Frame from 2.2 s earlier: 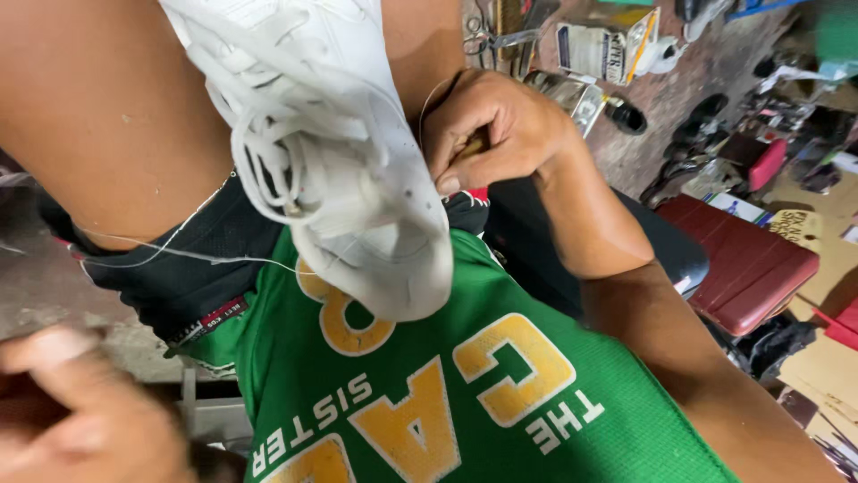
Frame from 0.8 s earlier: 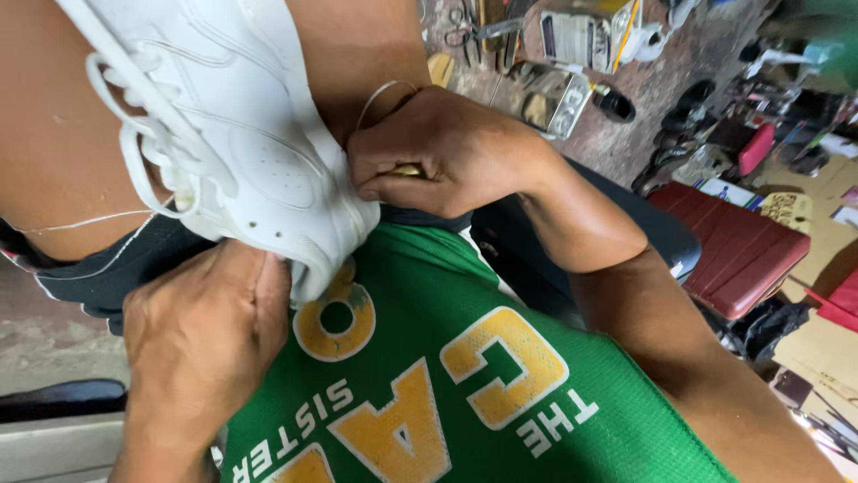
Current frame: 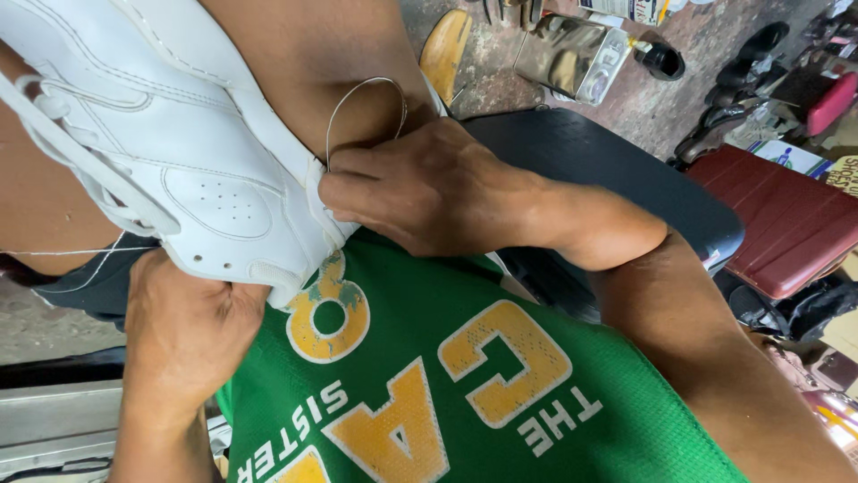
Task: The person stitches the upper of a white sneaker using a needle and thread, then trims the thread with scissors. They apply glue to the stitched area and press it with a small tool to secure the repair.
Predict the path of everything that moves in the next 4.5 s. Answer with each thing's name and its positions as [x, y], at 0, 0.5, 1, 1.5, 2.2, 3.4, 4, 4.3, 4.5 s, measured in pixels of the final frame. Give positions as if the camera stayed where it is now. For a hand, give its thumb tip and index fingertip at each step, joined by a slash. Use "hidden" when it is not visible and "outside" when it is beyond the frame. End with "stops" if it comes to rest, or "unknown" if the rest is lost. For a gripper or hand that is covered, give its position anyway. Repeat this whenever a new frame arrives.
white sneaker: [181, 141] [186, 140] [191, 139] [171, 149] [195, 112] [165, 120] [155, 130] stops
stitching awl with wooden handle: hidden hidden [379, 173] [427, 167] hidden hidden hidden hidden [388, 221]
white stitching thread: [359, 86] [364, 81] [360, 86] [346, 130] [367, 126] [347, 247] [369, 157] [308, 233] [308, 235]
left hand: [265, 255]/[266, 238] [269, 254]/[267, 245] [281, 252]/[284, 236] [203, 290]/[181, 277] [291, 231]/[284, 211] [348, 258]/[315, 149] [366, 257]/[255, 123] [362, 253]/[252, 111] [363, 247]/[253, 104]
right hand: [347, 205]/[355, 200] [349, 214]/[352, 192] [364, 216]/[408, 157] [416, 190]/[466, 143] [367, 201]/[352, 146] [401, 280]/[417, 247] [415, 101]/[420, 65] [458, 137]/[427, 104] [417, 210]/[380, 174]

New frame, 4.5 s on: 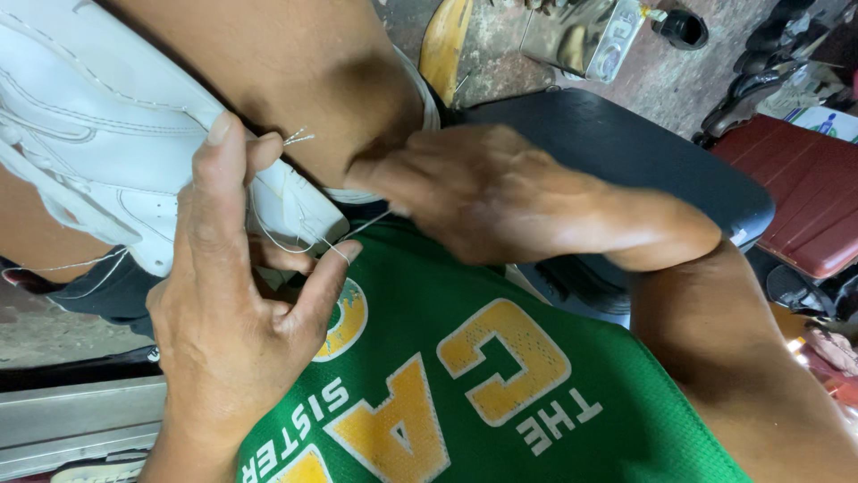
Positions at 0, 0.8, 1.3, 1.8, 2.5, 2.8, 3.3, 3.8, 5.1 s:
white sneaker: [127, 141] [170, 151] [158, 149] [153, 157] [156, 148] [155, 147] [152, 152] [150, 150] [147, 99]
stitching awl with wooden handle: [375, 220] [336, 223] [334, 213] [393, 194] [374, 133] [263, 204] [378, 169] [344, 191] [601, 110]
white stitching thread: [284, 241] [109, 267] [134, 259] [291, 140] [290, 155] [293, 164] [297, 176] hidden [350, 138]
left hand: [348, 249]/[211, 113] [240, 267]/[226, 272] [73, 327]/[62, 344] [240, 260]/[222, 243] [239, 260]/[231, 263] [239, 256]/[228, 256] [240, 258]/[226, 273] [253, 272]/[239, 250] [246, 251]/[231, 225]
right hand: [407, 207]/[364, 172] [305, 288]/[273, 188] [303, 265]/[279, 183] [402, 218]/[321, 138] [342, 173]/[344, 153] [307, 180]/[279, 167] [372, 206]/[379, 201] [358, 205]/[379, 179] [635, 85]/[584, 75]

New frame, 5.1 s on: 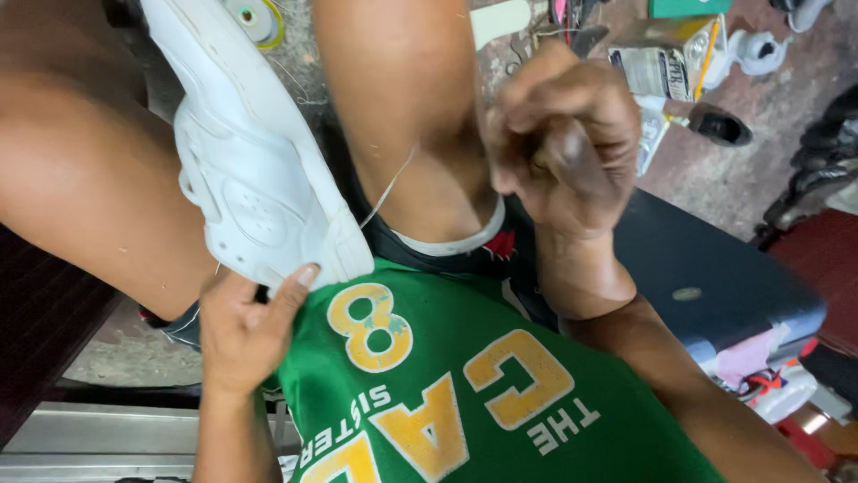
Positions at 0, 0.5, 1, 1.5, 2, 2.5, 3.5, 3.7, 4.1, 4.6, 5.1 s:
white sneaker: [255, 161] [137, 41] [128, 58] [170, 32] [254, 44] [304, 79] [318, 49] [324, 28] outside outside outside
stitching awl with wooden handle: [540, 161] [534, 148] [527, 133] [518, 115] outside outside [690, 86] [717, 108] hidden hidden hidden
large metal scissors: hidden [559, 66] [559, 66] [559, 66] [559, 66] [559, 66] [559, 66] [559, 66] [559, 66] [559, 66] [576, 45]
white stitching thread: [389, 188] hidden hidden hidden hidden hidden hidden hidden hidden hidden [357, 12]
left hand: [307, 267]/[298, 248] [197, 151]/[179, 103] [155, 141]/[138, 81] [231, 108]/[219, 82] [281, 105]/[270, 76] [294, 135]/[299, 113] [319, 84]/[318, 81] [335, 75]/[325, 69] [340, 59]/[322, 68] [341, 57]/[329, 55] [297, 21]/[294, 6]
right hand: [557, 146]/[529, 140] outside outside [522, 149]/[462, 155] outside/[392, 2] outside [559, 25]/[528, 17] [743, 67]/[710, 56] [459, 79]/[444, 72] [485, 45]/[486, 36] [549, 34]/[547, 46]

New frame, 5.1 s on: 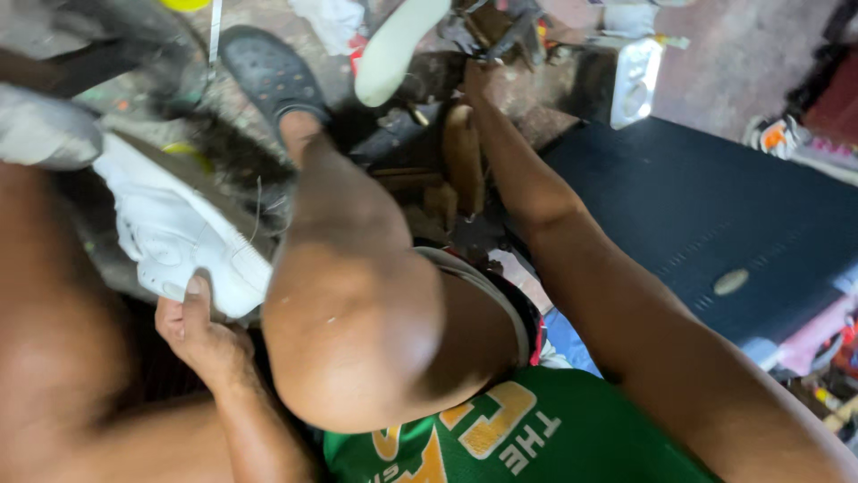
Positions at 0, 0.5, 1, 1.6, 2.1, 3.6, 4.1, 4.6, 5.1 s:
white sneaker: [185, 228] [156, 235] [146, 275] [11, 466] [56, 458] [189, 422] [165, 419] [193, 413] [191, 420]
large metal scissors: [499, 48] [492, 66] [478, 91] [358, 85] [228, 373] [409, 438] outside outside outside
white stitching thread: [248, 221] hidden hidden hidden hidden hidden [256, 430] [253, 424] [252, 435]
left hand: [200, 278]/[195, 257] [188, 311]/[183, 278] [201, 349]/[188, 316] outside/[166, 480] [251, 471]/outside [228, 478]/outside [285, 449]/outside [293, 442]/outside [280, 444]/outside
right hand: [466, 47]/[471, 56] [455, 65]/[456, 78] [469, 83]/[464, 90] [407, 106]/[367, 138] [317, 420]/[303, 351] [485, 474]/[523, 448] outside outside outside

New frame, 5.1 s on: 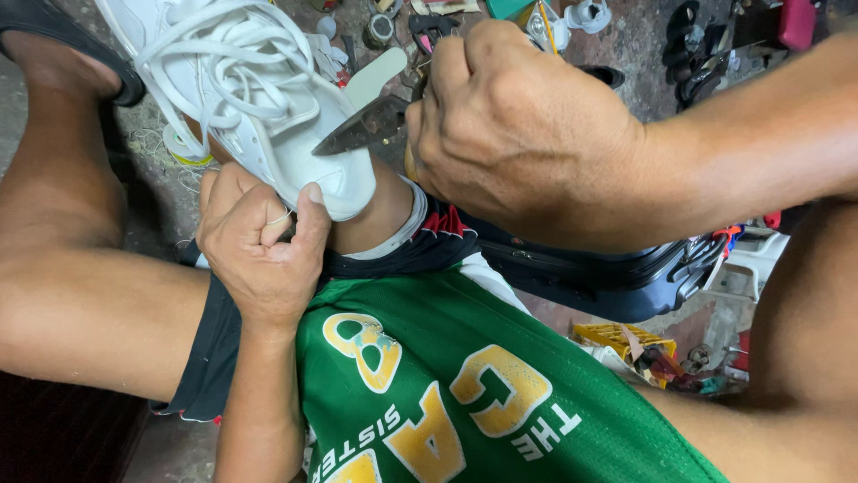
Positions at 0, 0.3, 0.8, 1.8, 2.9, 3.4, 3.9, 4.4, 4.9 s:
white sneaker: [255, 94] [220, 129] [275, 129] [316, 113] [268, 78] [264, 78] [260, 77] [264, 82] [261, 95]
large metal scissors: [375, 123] [408, 116] [408, 13] [425, 34] [395, 60] [379, 236] [374, 256] [364, 263] [405, 260]
white stitching thread: [279, 219] [171, 203] [166, 209] [158, 219] hidden [268, 159] [293, 167] [302, 181] hidden
left hand: [311, 190]/[265, 240] [259, 229]/[188, 187] [251, 197]/[230, 127] [190, 270]/[142, 263] [273, 147]/[268, 170] [245, 149]/[255, 172] [273, 169]/[279, 189] [288, 191]/[293, 202] [255, 185]/[231, 175]
right hand: [447, 136]/[492, 114] [530, 119]/[508, 72] [399, 75]/outside [413, 48]/[365, 10] [387, 78]/[363, 94] [480, 246]/[463, 282] [473, 245]/[470, 294] [464, 260]/[465, 297] [498, 274]/[474, 284]

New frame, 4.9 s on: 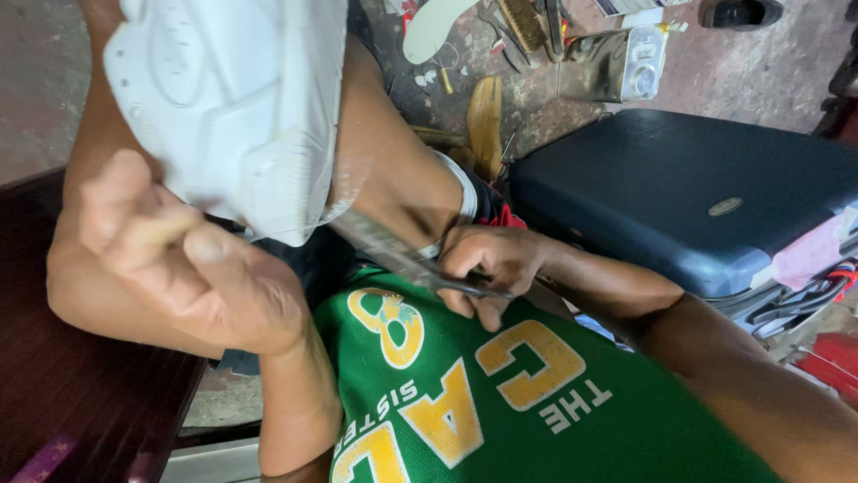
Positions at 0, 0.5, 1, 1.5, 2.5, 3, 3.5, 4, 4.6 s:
white sneaker: [228, 101] [217, 81] [200, 138] [163, 53] [156, 111] [225, 140] [266, 150] [266, 135] [276, 107]
large metal scissors: [409, 262] [479, 28] [493, 16] [493, 16] [493, 16] hidden hidden hidden hidden
left hand: [217, 223]/[192, 205] [293, 212]/[179, 157] [214, 229]/[127, 165] [195, 170]/[193, 156] [229, 158]/[229, 151] [225, 155]/[230, 136] [263, 158]/[261, 138] [282, 150]/[264, 129] [291, 118]/[273, 99]
right hand: [500, 321]/[477, 307] [474, 53]/[452, 82] [434, 64]/[429, 89] [484, 60]/[511, 53] [424, 84]/[440, 72] [399, 144]/[410, 120] [396, 142]/[405, 121] [400, 146]/[405, 128] [414, 144]/[413, 132]

